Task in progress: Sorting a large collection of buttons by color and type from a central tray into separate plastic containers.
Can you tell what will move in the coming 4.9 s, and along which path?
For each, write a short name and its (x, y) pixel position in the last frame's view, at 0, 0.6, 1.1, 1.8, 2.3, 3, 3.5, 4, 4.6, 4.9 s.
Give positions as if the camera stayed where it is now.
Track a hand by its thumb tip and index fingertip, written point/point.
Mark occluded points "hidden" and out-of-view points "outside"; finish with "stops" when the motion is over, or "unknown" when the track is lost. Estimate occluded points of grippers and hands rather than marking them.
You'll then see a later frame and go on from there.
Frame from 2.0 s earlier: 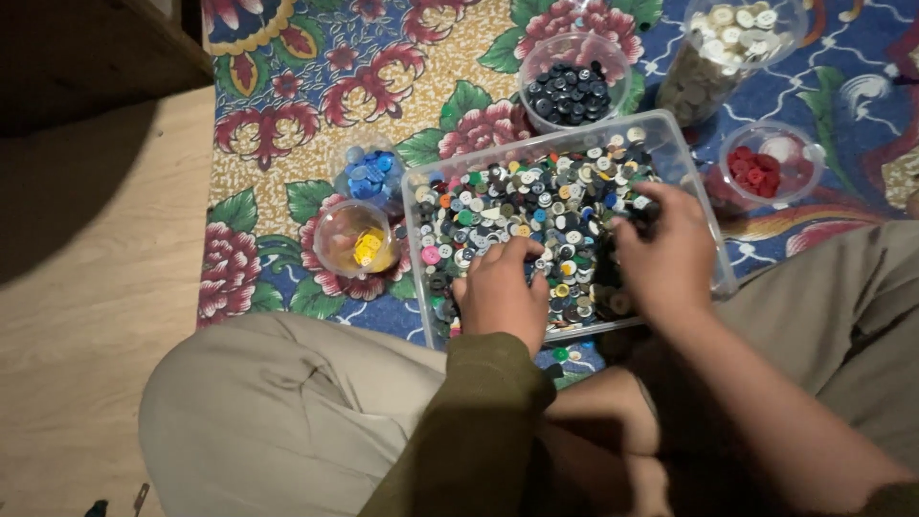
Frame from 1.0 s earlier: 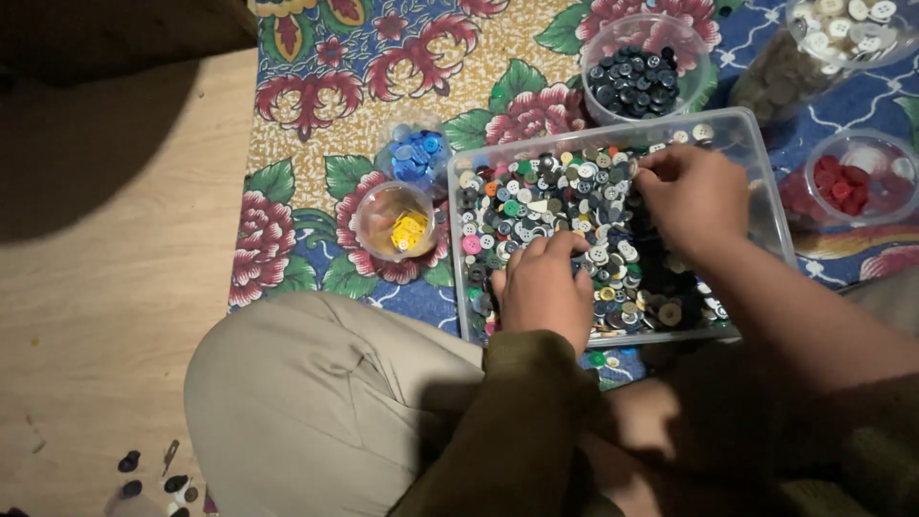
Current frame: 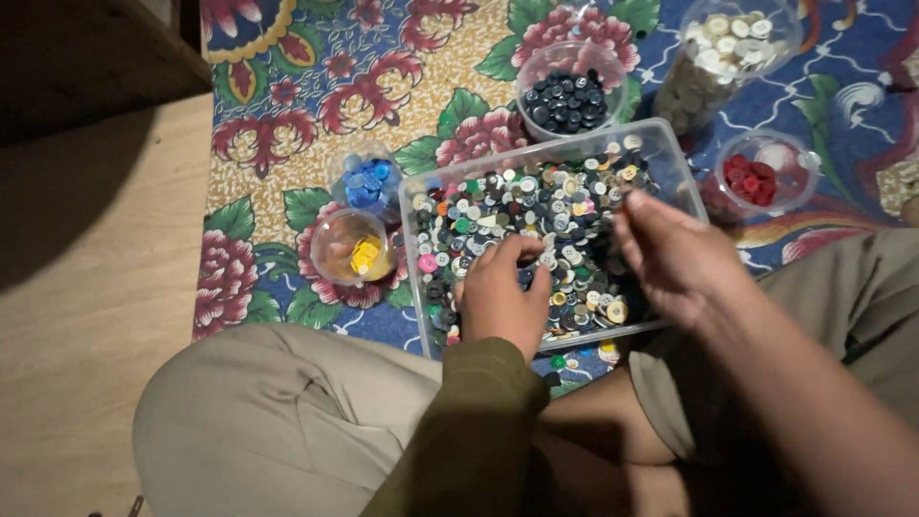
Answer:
small dark button: hidden hidden hidden hidden hidden hidden hidden (591, 218) (566, 255) hidden
left hand: (544, 272)/(541, 254) (566, 247)/(564, 235) (574, 252)/(572, 241) (554, 188)/(535, 181) (525, 284)/(505, 245) (513, 273)/(501, 254) (516, 276)/(497, 253) (517, 275)/(501, 253) (561, 264)/(560, 258) (555, 213)/(539, 215)
right hand: (640, 202)/(632, 197) (661, 206)/(654, 199) (713, 198)/(699, 191) (603, 238)/(613, 224) (547, 266)/(533, 233) (611, 219)/(612, 210) (593, 225)/(592, 210) (601, 231)/(602, 219) (576, 267)/(574, 256) (582, 267)/(577, 252)

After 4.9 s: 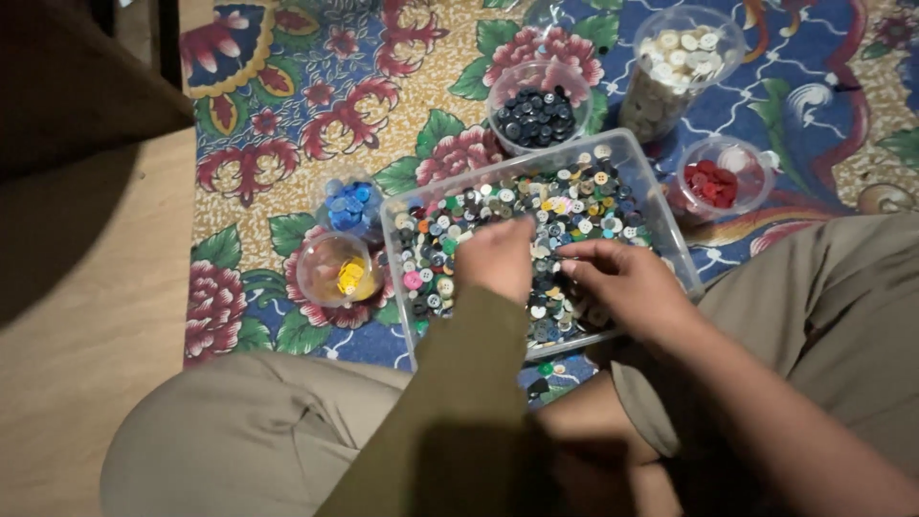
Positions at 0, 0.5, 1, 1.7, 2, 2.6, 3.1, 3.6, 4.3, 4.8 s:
small dark button: hidden hidden (580, 172) (545, 231) (550, 240) hidden hidden hidden hidden hidden
left hand: (537, 223)/(522, 226) (549, 200)/(529, 206) (549, 238)/(529, 243) (551, 245)/(530, 236) (548, 255)/(544, 249) (517, 153)/(518, 165) (552, 286)/(546, 277) (517, 307)/(510, 292) (529, 301)/(515, 290) (532, 301)/(515, 289)
right hand: (565, 275)/(560, 260) (598, 214)/(602, 207) (575, 188)/(580, 177) (561, 231)/(554, 226) (561, 246)/(554, 242) (570, 246)/(569, 238) (579, 291)/(559, 283) (589, 282)/(583, 265) (562, 276)/(555, 258) (578, 244)/(579, 224)

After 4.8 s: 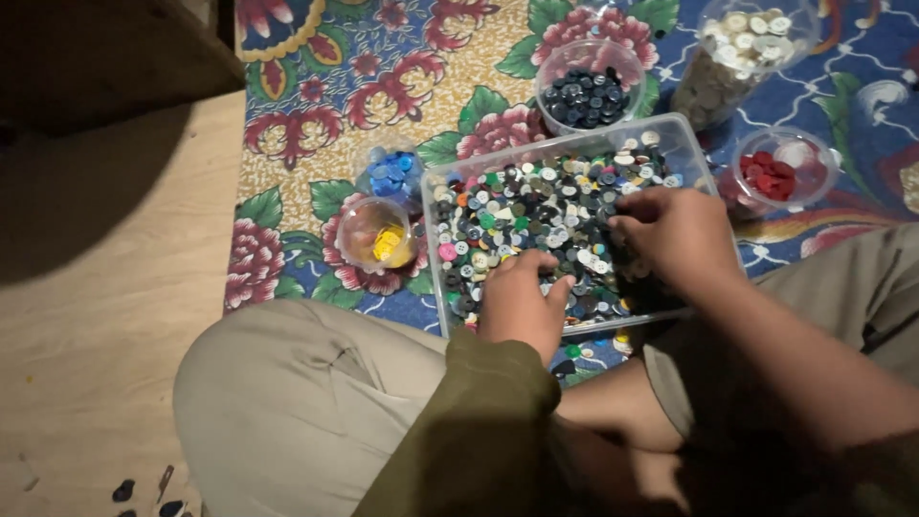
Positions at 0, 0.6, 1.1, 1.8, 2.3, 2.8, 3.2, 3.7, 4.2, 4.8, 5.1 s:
small dark button: (612, 213) (577, 264) hidden hidden hidden hidden hidden hidden hidden hidden hidden
small dark button: hidden hidden (616, 225) (612, 224) (601, 213) hidden hidden hidden hidden hidden hidden
left hand: (570, 281)/(552, 269) (572, 276)/(570, 272) (565, 263)/(567, 263) (595, 113)/(597, 116) (607, 221)/(592, 213) (597, 220)/(588, 219) (587, 161)/(571, 146) (539, 241)/(532, 215) (577, 294)/(578, 250) (527, 273)/(521, 251) (525, 274)/(518, 246)
right hand: (620, 229)/(623, 209) (593, 266)/(591, 261) (624, 239)/(627, 228) (617, 240)/(616, 227) (603, 230)/(600, 224) (631, 243)/(625, 230) (642, 243)/(656, 197) (585, 268)/(547, 242) (630, 260)/(596, 248) (611, 252)/(603, 241) (584, 256)/(585, 242)

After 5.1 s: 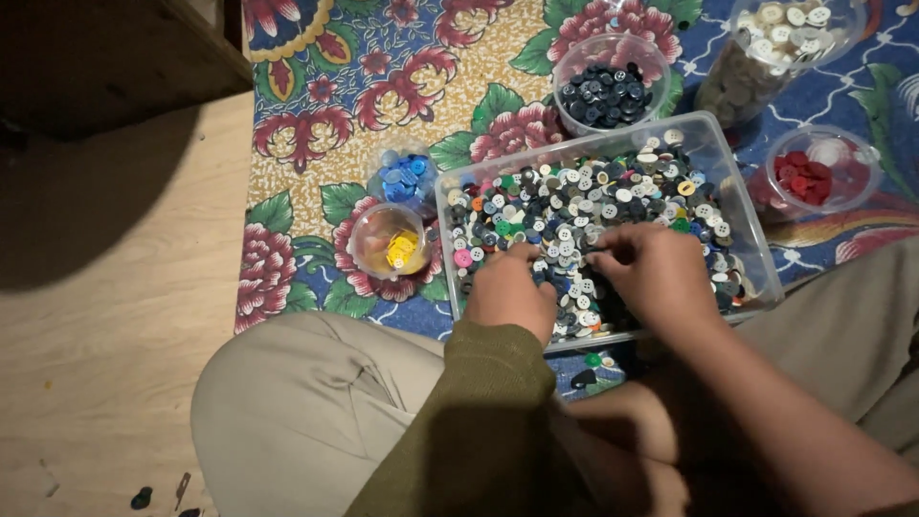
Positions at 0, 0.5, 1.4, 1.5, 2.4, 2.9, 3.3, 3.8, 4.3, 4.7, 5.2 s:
left hand: (540, 286)/(531, 256) (563, 274)/(559, 254) (549, 279)/(543, 253) (561, 282)/(552, 252) (553, 293)/(558, 275) (560, 292)/(558, 279) (549, 277)/(539, 249) (569, 277)/(545, 248) (539, 278)/(508, 241) stops
right hand: (600, 264)/(600, 249) (636, 248)/(628, 241) (651, 248)/(650, 228) (636, 252)/(636, 229) (662, 212)/(667, 193) (646, 223)/(652, 231) (644, 199)/(651, 181) (569, 280)/(543, 247) (665, 274)/(662, 255) (665, 256)/(670, 258) (622, 260)/(622, 244)

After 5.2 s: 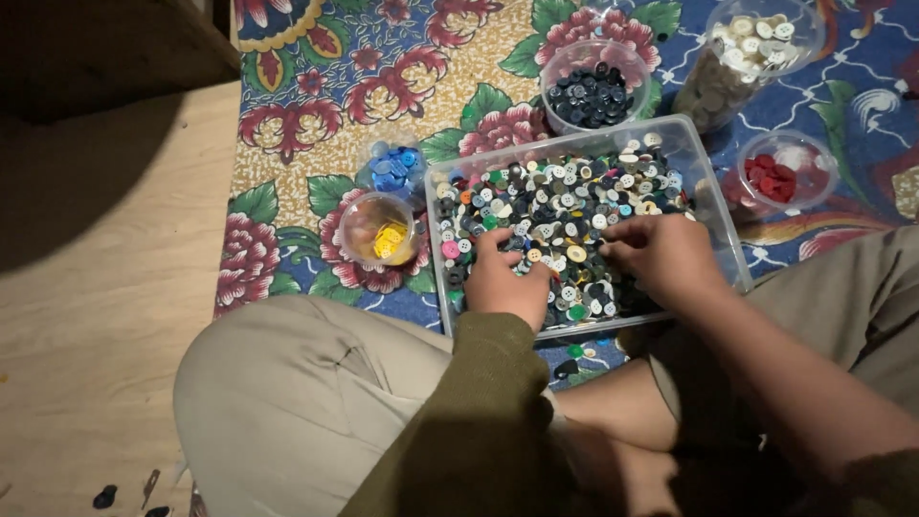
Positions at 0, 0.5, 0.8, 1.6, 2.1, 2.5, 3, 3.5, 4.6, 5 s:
small black button: (603, 241) (611, 235) (606, 242) (583, 257) (631, 106) hidden hidden hidden hidden hidden
left hand: (537, 266)/(507, 233) (535, 269)/(507, 234) (572, 257)/(569, 229) (570, 267)/(573, 258) (537, 245)/(519, 234) (535, 270)/(508, 244) (538, 240)/(525, 269) (583, 257)/(581, 273) (500, 319)/(508, 320) (539, 292)/(546, 301)
right hand: (613, 252)/(613, 237) (623, 239)/(616, 231) (621, 244)/(607, 244) (597, 263)/(587, 260) (658, 93)/(648, 111) (634, 268)/(637, 242) (626, 288)/(600, 298) (620, 279)/(596, 249) (608, 317)/(582, 308) (593, 298)/(575, 289)

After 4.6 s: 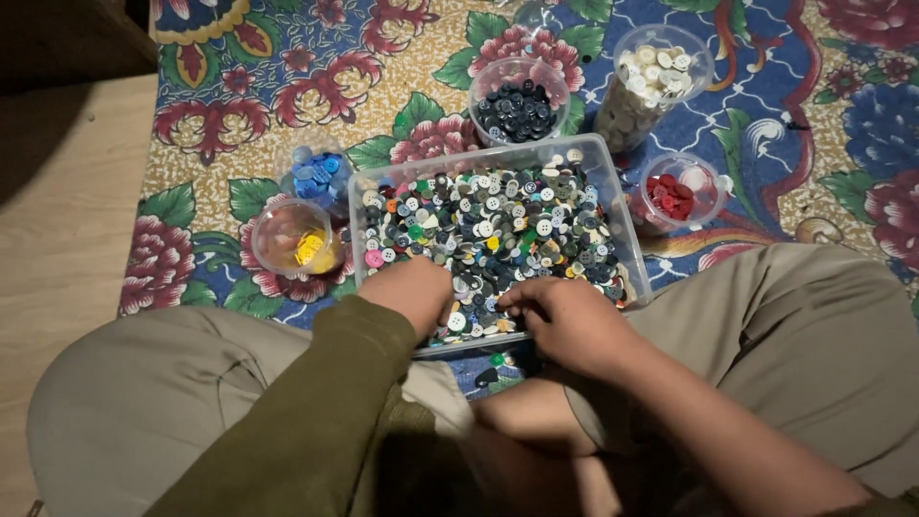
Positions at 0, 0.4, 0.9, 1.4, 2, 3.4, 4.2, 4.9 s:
small dark button: (501, 306) (496, 292) (511, 280) hidden hidden hidden hidden hidden
left hand: (431, 324)/(439, 325) (467, 296)/(475, 305) (492, 286)/(497, 289) (478, 257)/(487, 283) (466, 259)/(467, 244) (460, 257)/(466, 241) (465, 265)/(457, 227) (467, 271)/(461, 237)
right hand: (532, 320)/(509, 312) (517, 302)/(501, 294) (520, 283)/(517, 288) (543, 171)/(542, 180) (559, 251)/(550, 212) (559, 222)/(558, 225) (536, 240)/(532, 222) (534, 236)/(535, 232)

